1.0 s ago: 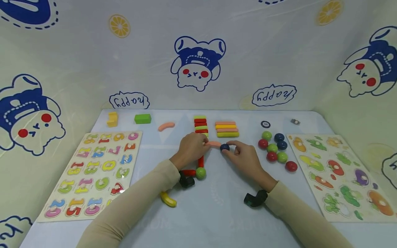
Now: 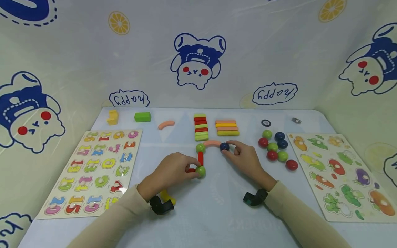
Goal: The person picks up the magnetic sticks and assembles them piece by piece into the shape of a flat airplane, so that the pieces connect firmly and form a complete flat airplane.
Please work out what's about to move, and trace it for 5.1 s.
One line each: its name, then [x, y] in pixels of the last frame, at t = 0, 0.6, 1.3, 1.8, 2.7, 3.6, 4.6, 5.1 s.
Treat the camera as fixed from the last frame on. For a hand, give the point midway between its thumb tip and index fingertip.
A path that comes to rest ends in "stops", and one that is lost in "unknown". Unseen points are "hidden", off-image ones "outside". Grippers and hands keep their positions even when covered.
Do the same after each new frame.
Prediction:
long yellow magnetic stick: [228, 133] [228, 133] [227, 134] [238, 146] [230, 158] [226, 161] stops
red magnetic ball: [272, 156] [272, 156] [272, 156] [272, 156] [272, 156] [272, 156] [270, 181] [243, 186]
left hand: [199, 173] [199, 173] [199, 174] [200, 174] [200, 174] [202, 170] [225, 147] [224, 146]
right hand: [223, 148] [224, 146] [232, 135] [242, 153] [233, 166] [234, 173] [269, 184] [242, 187]

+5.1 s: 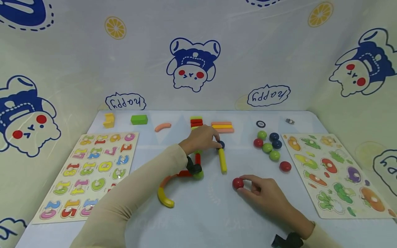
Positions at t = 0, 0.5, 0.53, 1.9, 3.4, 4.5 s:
red magnetic ball: [238, 183] [226, 178] [226, 178] [221, 175] stops
short light green magnetic stick: [198, 139] [198, 139] [198, 139] [198, 139] [197, 138] [210, 175]
left hand: [220, 147] [221, 147] [220, 146] [195, 176] stops
right hand: [238, 187] [227, 181] [226, 181] [222, 173] [200, 139] [214, 178]

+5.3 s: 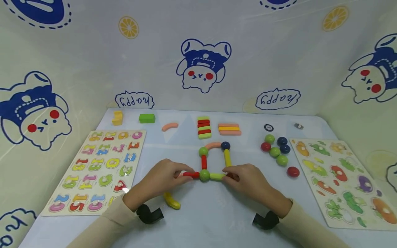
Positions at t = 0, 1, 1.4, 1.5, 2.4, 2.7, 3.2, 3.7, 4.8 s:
short light green magnetic stick: [205, 136] [203, 136] [205, 137] [205, 137] [195, 198] [189, 205] [186, 208] [181, 218] [187, 207]
left hand: [192, 180] [177, 209] [177, 209] [177, 209] [177, 209] [178, 208] [178, 208] [178, 209] [180, 211]
right hand: [222, 178] [207, 137] [208, 139] [209, 139] [198, 203] [191, 210] [189, 217] [181, 217] [189, 210]

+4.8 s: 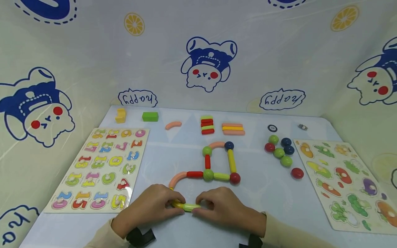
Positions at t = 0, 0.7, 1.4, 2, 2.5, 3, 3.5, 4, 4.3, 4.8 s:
red magnetic ball: [297, 173] [297, 173] [296, 174] [255, 184] [213, 205] [208, 204] stops
left hand: [184, 211] [187, 210] [187, 209] [187, 209] [187, 209] [187, 208] [189, 209] [199, 206] [210, 209] [209, 208]
right hand: [193, 210] [282, 177] [296, 174] [255, 187] [211, 207] [205, 207] [206, 207] [212, 200] [220, 189] [220, 150]

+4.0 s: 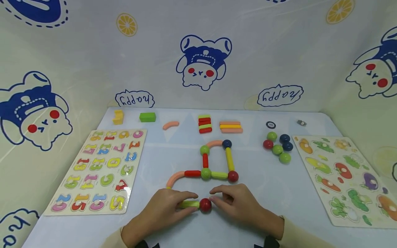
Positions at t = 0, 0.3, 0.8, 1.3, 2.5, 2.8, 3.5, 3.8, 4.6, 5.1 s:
short red magnetic stick: [205, 130] [205, 130] [205, 130] [204, 131] [224, 194] [221, 212] [205, 225] stops
left hand: [196, 206] [207, 208] stops
right hand: [210, 199] [217, 188] [217, 149] [206, 132] [226, 200] [223, 218] [208, 233] [208, 232] [283, 160] [289, 159]

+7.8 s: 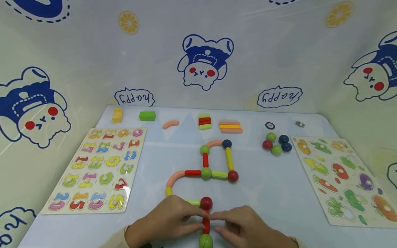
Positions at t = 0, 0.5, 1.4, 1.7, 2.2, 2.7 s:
curved pink magnetic stick: [171, 123] [171, 123] [169, 124] [173, 130] [216, 170] [236, 214]
left hand: [206, 224] [207, 245] [207, 243] [208, 243] stops
right hand: [212, 224] [198, 136] [173, 126] [177, 132] [221, 172] [240, 212]

